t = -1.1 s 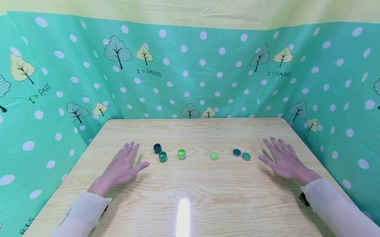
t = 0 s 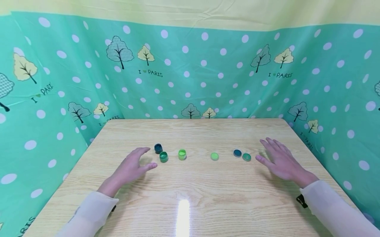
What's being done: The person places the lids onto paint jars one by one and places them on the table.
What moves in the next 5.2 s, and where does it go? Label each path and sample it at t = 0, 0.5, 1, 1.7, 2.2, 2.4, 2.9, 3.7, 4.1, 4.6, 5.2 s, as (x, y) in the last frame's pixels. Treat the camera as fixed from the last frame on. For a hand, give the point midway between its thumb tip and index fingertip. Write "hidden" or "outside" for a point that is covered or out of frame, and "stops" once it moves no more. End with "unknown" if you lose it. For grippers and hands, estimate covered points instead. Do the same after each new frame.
green paint jar: (164, 157) (164, 157) (164, 157) (163, 156) (164, 156) (164, 157) (165, 157) (166, 159) (168, 159) (169, 161) (171, 163)
left hand: (149, 157) (153, 158) (156, 158) (161, 158) (162, 158) (163, 159) (164, 162) (165, 162) (166, 164) (168, 165) (170, 167)
right hand: (259, 149) (257, 149) (257, 150) (256, 150) (255, 150) (254, 151) (253, 151) (249, 153) (248, 154) (247, 155) (245, 157)

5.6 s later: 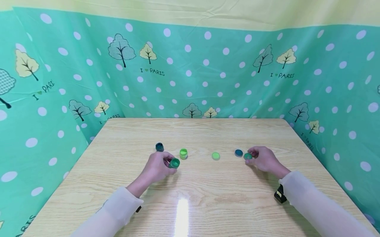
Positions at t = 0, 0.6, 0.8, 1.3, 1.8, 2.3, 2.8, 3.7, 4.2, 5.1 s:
green paint jar: (174, 163) (176, 164) (177, 164) (179, 165) (180, 165) (182, 165) (183, 165) (187, 165) (188, 165) (191, 164)
green jar lid: (248, 156) (248, 157) (248, 158) (245, 157) (242, 157) (238, 157) (233, 157) (225, 159) (220, 160) (214, 160)
left hand: (173, 168) (175, 168) (176, 168) (178, 169) (179, 168) (181, 169) (182, 168) (186, 168) (188, 169) (190, 168)
right hand: (246, 158) (246, 158) (246, 159) (243, 160) (239, 160) (235, 159) (230, 159) (222, 161) (217, 162) (211, 163)

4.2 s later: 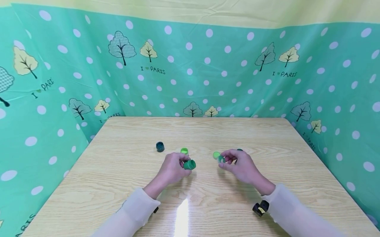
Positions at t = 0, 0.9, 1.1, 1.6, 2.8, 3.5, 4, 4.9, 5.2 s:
green jar lid: (221, 159) (215, 159) (214, 159) (211, 159) (203, 160) stops
left hand: (189, 168) (191, 168) (193, 168) (194, 168) (195, 167) stops
right hand: (218, 161) (212, 162) (211, 162) (207, 162) (200, 162) (198, 162) (197, 163) stops

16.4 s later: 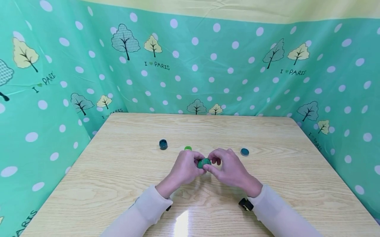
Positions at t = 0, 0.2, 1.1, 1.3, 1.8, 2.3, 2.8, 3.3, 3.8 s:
green paint jar: (201, 164) (201, 164) (195, 159) (192, 158) (183, 156) (171, 152) (159, 148) (151, 145) (148, 141)
green jar lid: (206, 162) (206, 162) (199, 158) (196, 156) (185, 153) (172, 150) (160, 146) (151, 142) (148, 139)
left hand: (205, 168) (205, 168) (198, 163) (194, 161) (184, 158) (170, 154) (158, 150) (150, 147) (147, 143)
right hand: (204, 166) (203, 166) (208, 159) (211, 158) (219, 156) (228, 156) (232, 156) (235, 157) (236, 157)

